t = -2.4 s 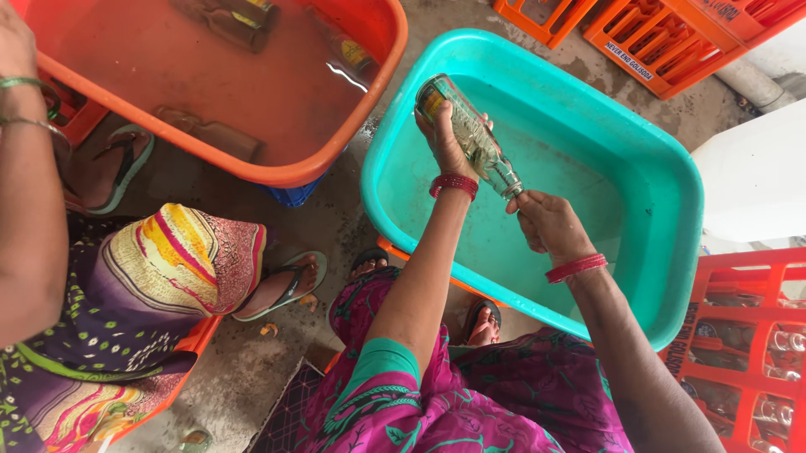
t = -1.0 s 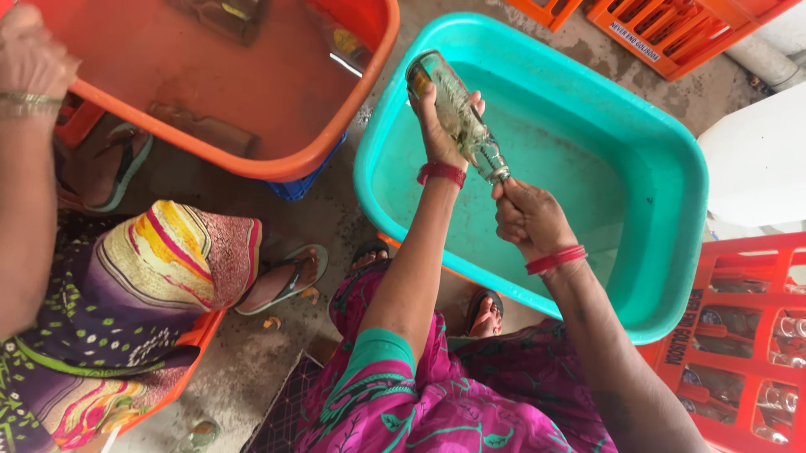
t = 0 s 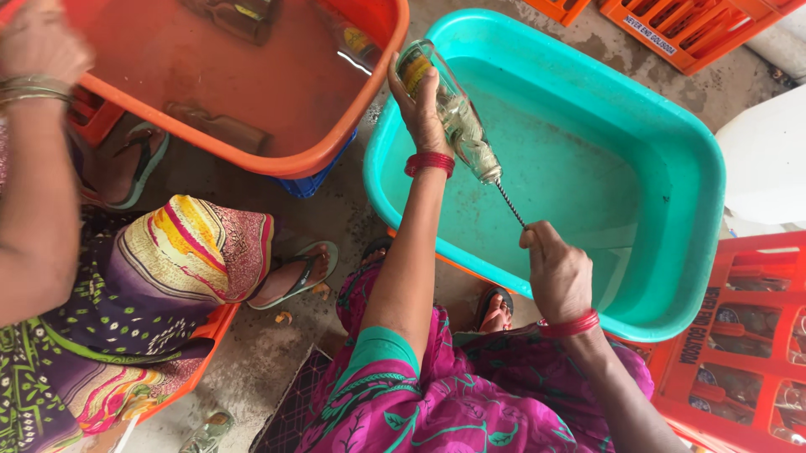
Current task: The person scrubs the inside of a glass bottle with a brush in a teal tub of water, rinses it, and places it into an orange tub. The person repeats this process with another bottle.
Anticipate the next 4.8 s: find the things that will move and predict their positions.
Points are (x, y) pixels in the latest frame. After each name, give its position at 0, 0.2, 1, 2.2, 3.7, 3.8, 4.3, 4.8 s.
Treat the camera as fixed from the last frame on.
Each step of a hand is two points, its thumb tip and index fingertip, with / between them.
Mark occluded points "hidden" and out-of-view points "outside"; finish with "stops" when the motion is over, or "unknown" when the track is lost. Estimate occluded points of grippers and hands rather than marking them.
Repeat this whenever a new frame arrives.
clear glass bottle with yellow label: (450, 109) (469, 121) (483, 127) (473, 109) (462, 153) (459, 151) (463, 143) (474, 142)
wire-handled bottle brush: (491, 174) (505, 187) (508, 190) (499, 166) (490, 195) (488, 193) (478, 188) (496, 178)
left hand: (429, 76)/(397, 58) (454, 81)/(415, 62) (485, 86)/(443, 62) (478, 84)/(441, 65) (469, 123)/(428, 120) (465, 127)/(428, 125) (472, 121)/(454, 121) (474, 119)/(465, 117)
right hand: (530, 237)/(529, 242) (539, 247)/(533, 252) (529, 222)/(522, 238) (513, 194)/(505, 206) (515, 229)/(513, 230) (511, 229)/(509, 231) (488, 218)/(483, 225) (510, 202)/(512, 199)

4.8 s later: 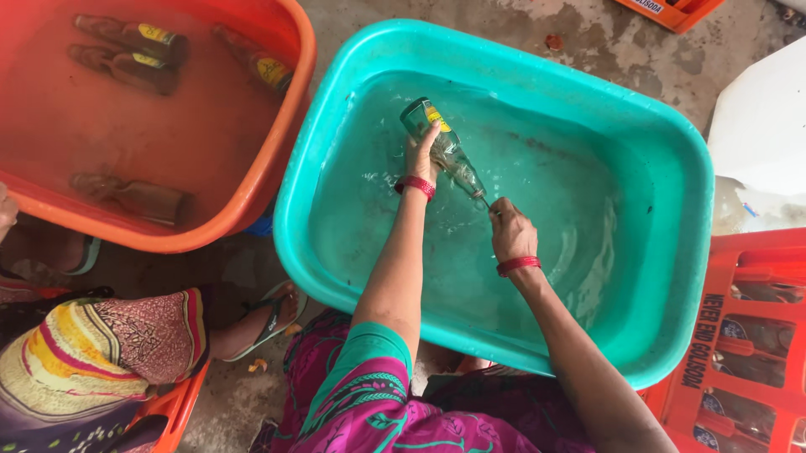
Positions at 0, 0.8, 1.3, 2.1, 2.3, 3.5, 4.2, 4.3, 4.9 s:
clear glass bottle with yellow label: (446, 147) (444, 145) (434, 150) (440, 149) (441, 153) (427, 151) (434, 154) (430, 150) (426, 162)
wire-handled bottle brush: (474, 187) (469, 185) (457, 194) (455, 183) (464, 178) (454, 200) (468, 196) (465, 191) (448, 211)
left hand: (438, 123)/(433, 118) (440, 132)/(420, 115) (434, 135)/(419, 127) (441, 130)/(426, 121) (434, 124)/(400, 129) (431, 124)/(408, 124) (430, 123)/(396, 129) (433, 123)/(388, 127) (421, 128)/(421, 133)
right hand: (493, 213)/(495, 209) (486, 211)/(493, 204) (469, 223)/(462, 225) (471, 212)/(466, 219) (486, 210)/(489, 212) (499, 251)/(501, 249) (483, 209)/(482, 217) (490, 212)/(488, 210) (455, 226)/(449, 238)

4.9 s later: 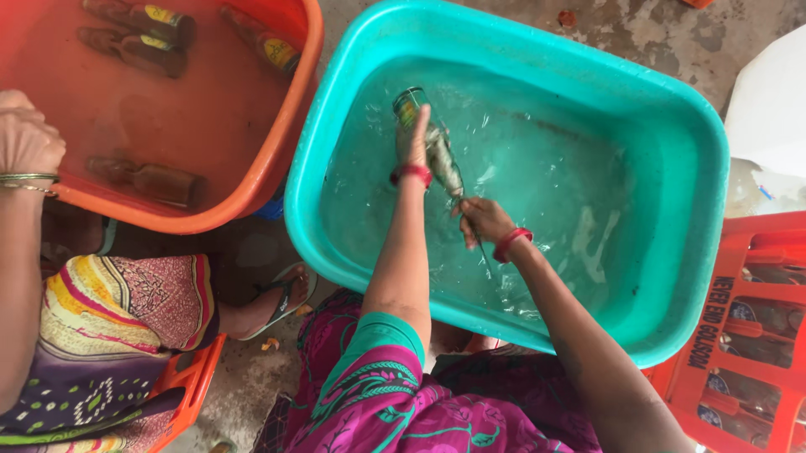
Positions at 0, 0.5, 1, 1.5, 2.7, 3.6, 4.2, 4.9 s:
wire-handled bottle brush: (453, 189) (443, 171) (458, 176) (466, 177) (459, 170) (456, 156) (467, 174) (472, 169)
left hand: (426, 104)/(426, 111) (414, 113)/(419, 117) (412, 104)/(410, 108) (418, 92)/(420, 95) (427, 98)/(418, 100) (421, 97)/(402, 101) (432, 108)/(410, 101) (416, 100)/(392, 97)
right hand: (461, 203)/(455, 216) (456, 191)/(449, 202) (481, 210)/(475, 220) (500, 217)/(498, 230) (470, 186)/(471, 197) (474, 180)/(476, 176) (484, 201)/(487, 204) (510, 206)/(506, 207)

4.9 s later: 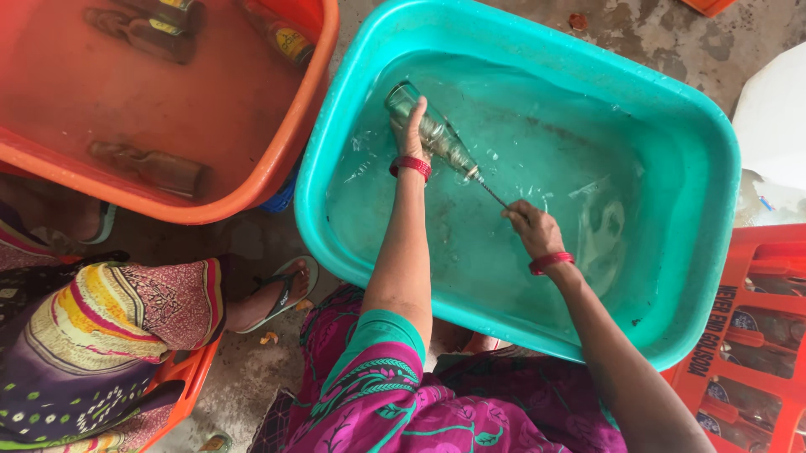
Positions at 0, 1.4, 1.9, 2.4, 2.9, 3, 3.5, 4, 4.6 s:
clear glass bottle with yellow label: (433, 131) (435, 116) (432, 142) (415, 137) (444, 124) (451, 118) (455, 122) stops
wire-handled bottle brush: (472, 172) (464, 171) (461, 174) (467, 183) (483, 181) (489, 175) (486, 181) (493, 173) (488, 178)
left hand: (420, 100)/(395, 96) (434, 89)/(391, 75) (425, 123)/(397, 85) (399, 100)/(379, 89) (413, 110)/(415, 76) (425, 111)/(420, 75) (434, 105)/(434, 79) (461, 107)/(448, 85) (457, 95)/(438, 92)
right hand: (509, 212)/(505, 213) (492, 217)/(488, 223) (483, 213)/(484, 210) (495, 211)/(494, 212) (505, 224)/(508, 211) (514, 215)/(514, 206) (508, 210)/(495, 214) (517, 203)/(507, 204) (509, 208)/(503, 216)

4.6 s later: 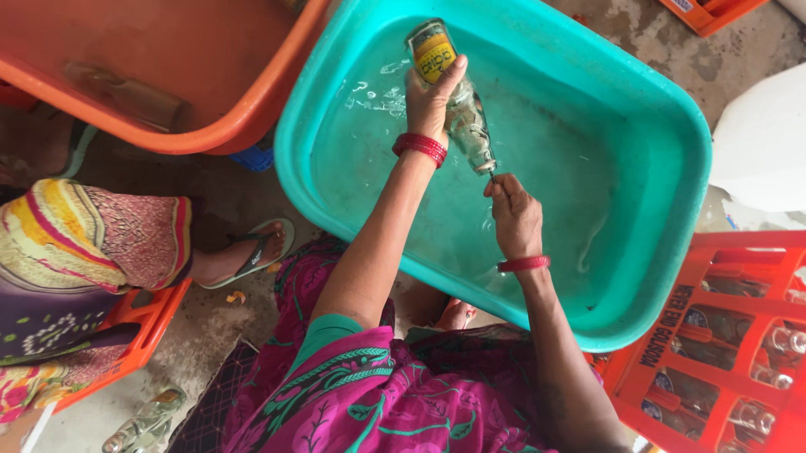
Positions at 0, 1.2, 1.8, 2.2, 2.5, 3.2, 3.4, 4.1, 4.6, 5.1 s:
clear glass bottle with yellow label: (455, 96) (465, 84) (422, 78) (445, 95) (469, 110) (474, 76) (467, 82) (481, 89) (480, 87) (479, 104)
wire-handled bottle brush: (480, 154) (486, 156) (465, 146) (471, 141) (494, 125) (506, 103) (505, 109) (518, 143) (523, 152) (500, 160)
left hand: (459, 66)/(440, 64) (461, 65)/(449, 37) (392, 41)/(419, 40) (406, 59)/(436, 54) (423, 91)/(447, 78) (427, 57)/(423, 45) (415, 54)/(431, 37) (447, 45)/(426, 42) (449, 55)/(433, 30) (480, 65)/(438, 37)
right hand: (496, 186)/(489, 193) (499, 186)/(483, 197) (489, 195)/(481, 209) (494, 175)/(483, 182) (529, 134)/(532, 150) (557, 118)/(553, 126) (562, 136)/(558, 139) (545, 174)/(543, 189) (554, 196)/(539, 215) (514, 195)/(517, 196)

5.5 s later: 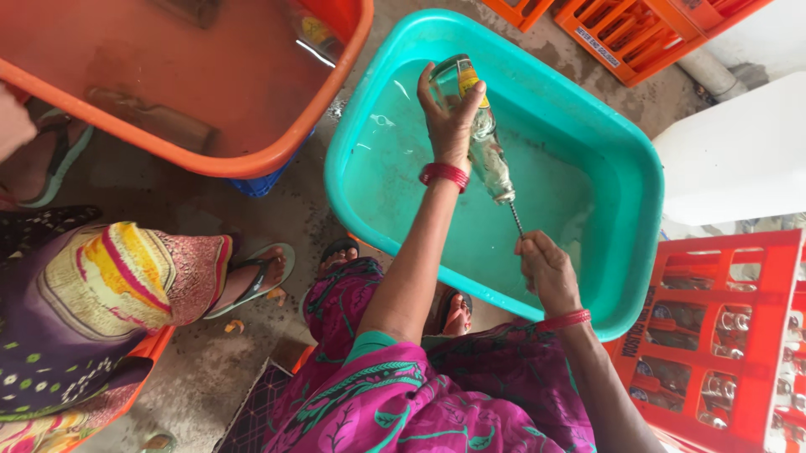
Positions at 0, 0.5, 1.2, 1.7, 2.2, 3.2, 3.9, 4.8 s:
clear glass bottle with yellow label: (477, 127) (479, 126) (473, 132) (460, 89) (294, 22) (259, 64) (247, 74) (302, 57)
wire-handled bottle brush: (505, 194) (510, 187) (507, 192) (513, 146) (350, 83) (314, 93) (295, 99) (358, 118)
left hand: (480, 84)/(430, 61) (474, 91)/(440, 76) (465, 94)/(432, 81) (432, 52)/(415, 34) outside (214, 35)/(209, 29) (188, 48)/(201, 41) (225, 15)/outside
right hand: (525, 240)/(517, 252) (538, 228)/(529, 239) (536, 243)/(540, 226) (557, 191)/(549, 183) (395, 117)/(391, 109) (413, 137)/(409, 136) (475, 238)/(467, 233) (389, 152)/(377, 155)

